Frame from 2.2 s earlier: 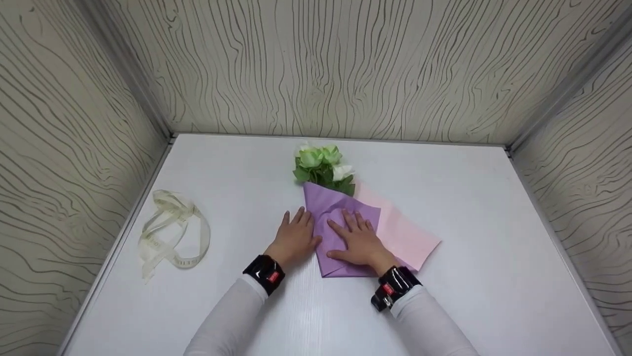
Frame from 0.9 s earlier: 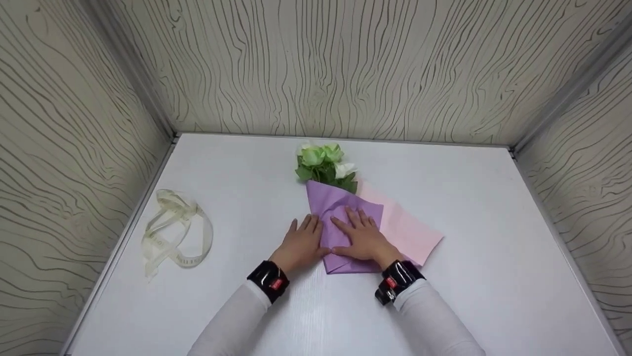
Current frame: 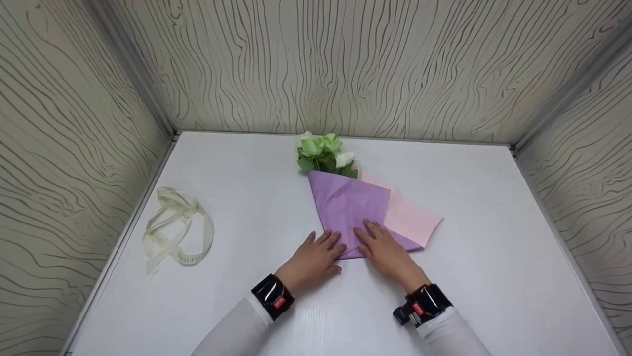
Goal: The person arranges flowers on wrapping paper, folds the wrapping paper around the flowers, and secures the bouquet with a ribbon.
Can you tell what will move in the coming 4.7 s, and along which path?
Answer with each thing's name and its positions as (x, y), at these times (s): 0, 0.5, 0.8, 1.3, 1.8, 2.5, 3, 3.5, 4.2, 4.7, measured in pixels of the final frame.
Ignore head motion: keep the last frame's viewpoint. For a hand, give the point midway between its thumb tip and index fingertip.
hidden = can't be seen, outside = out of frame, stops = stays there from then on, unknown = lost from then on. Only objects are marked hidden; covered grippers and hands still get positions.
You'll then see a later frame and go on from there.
purple and pink wrapping paper: (360, 214) (361, 214) (362, 214) (362, 214) (360, 212) (351, 208) (347, 207) (343, 203) (334, 206) (332, 206)
left hand: (350, 264) (353, 266) (355, 266) (362, 264) (364, 263) (358, 263) (359, 267) (359, 266) (352, 271) (350, 263)
right hand: (364, 246) (393, 265) (416, 261) (430, 249) (391, 258) (382, 252) (379, 251) (365, 249) (359, 250) (364, 243)

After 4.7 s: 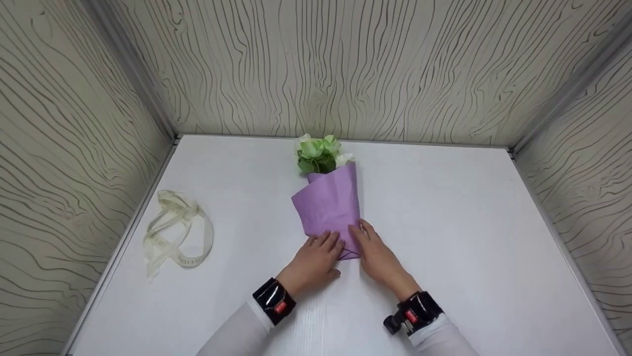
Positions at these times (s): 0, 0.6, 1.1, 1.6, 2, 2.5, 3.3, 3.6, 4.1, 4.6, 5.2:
purple and pink wrapping paper: (331, 208) (327, 209) (330, 219) (332, 228) (330, 228) stops
bunch of green and white flowers: (322, 154) (322, 154) (326, 162) (329, 168) stops
left hand: (349, 264) (344, 268) (341, 276) (342, 279) (344, 262) stops
right hand: (363, 245) (353, 240) (353, 253) (354, 261) (351, 259) unknown

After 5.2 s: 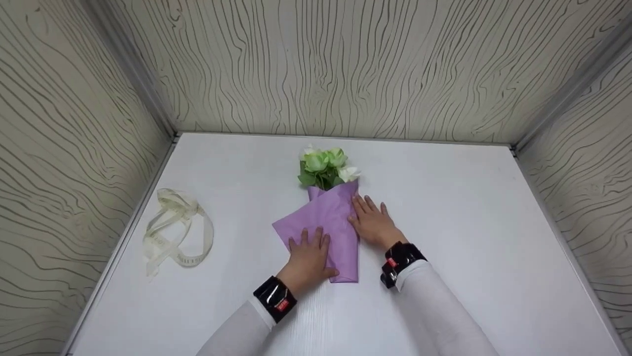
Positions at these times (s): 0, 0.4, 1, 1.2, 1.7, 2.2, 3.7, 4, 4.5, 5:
right hand: (358, 217) (360, 251) (363, 294) (364, 301) (360, 257) (363, 222) (360, 233) (357, 263) (363, 293) (359, 283)

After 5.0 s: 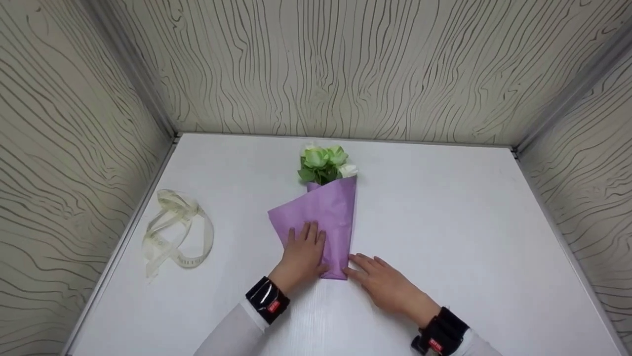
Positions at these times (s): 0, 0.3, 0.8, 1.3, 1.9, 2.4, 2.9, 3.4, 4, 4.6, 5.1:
purple and pink wrapping paper: (321, 222) (321, 223) (320, 223) (320, 223) (320, 223) (319, 223) (319, 223) (321, 222) (320, 223) (348, 212) (395, 204)
bunch of green and white flowers: (325, 164) (325, 164) (325, 164) (325, 164) (325, 164) (325, 164) (325, 164) (325, 164) (325, 164) (353, 158) (410, 153)
left hand: (334, 259) (339, 275) (337, 283) (337, 284) (337, 283) (337, 283) (337, 284) (331, 268) (314, 263) stops
right hand: (360, 285) (359, 287) (361, 294) (360, 263) (364, 219) (364, 204) (361, 219) (342, 241) (323, 261) (348, 251) (389, 237)

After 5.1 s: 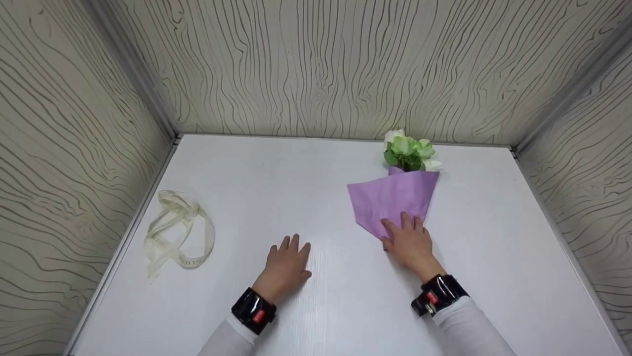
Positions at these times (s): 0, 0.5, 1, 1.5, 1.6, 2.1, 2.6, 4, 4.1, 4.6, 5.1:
purple and pink wrapping paper: (395, 204) (413, 197) (415, 194) stops
bunch of green and white flowers: (410, 152) (424, 146) stops
cream printed ribbon: (179, 229) (179, 229) (179, 229) (179, 229) (179, 229) (179, 228) (207, 229) (312, 221) (318, 216) (328, 216) (326, 231)
left hand: (317, 266) (317, 267) (316, 266) (281, 246) (259, 241) (223, 249) (271, 249) (300, 232) (296, 228) (294, 229) (331, 242)
right hand: (389, 237) (409, 228) (414, 223) (417, 219) (415, 221) (386, 232) (350, 247) (385, 228) (392, 223) (409, 219) (340, 237)

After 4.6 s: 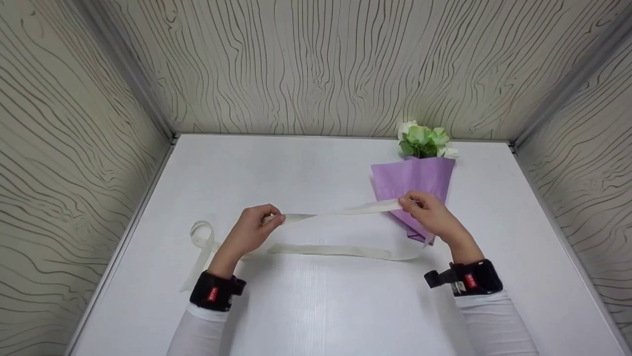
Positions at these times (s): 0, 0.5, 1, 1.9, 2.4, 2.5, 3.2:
cream printed ribbon: (326, 214) (324, 229) (328, 233) (330, 224) (338, 208) (342, 207) (363, 183)
left hand: (293, 228) (330, 240) (330, 243) (292, 232) (236, 218) (228, 215) (196, 191)
right hand: (408, 215) (338, 235) (342, 244) (386, 235) (458, 214) (473, 211) (555, 179)

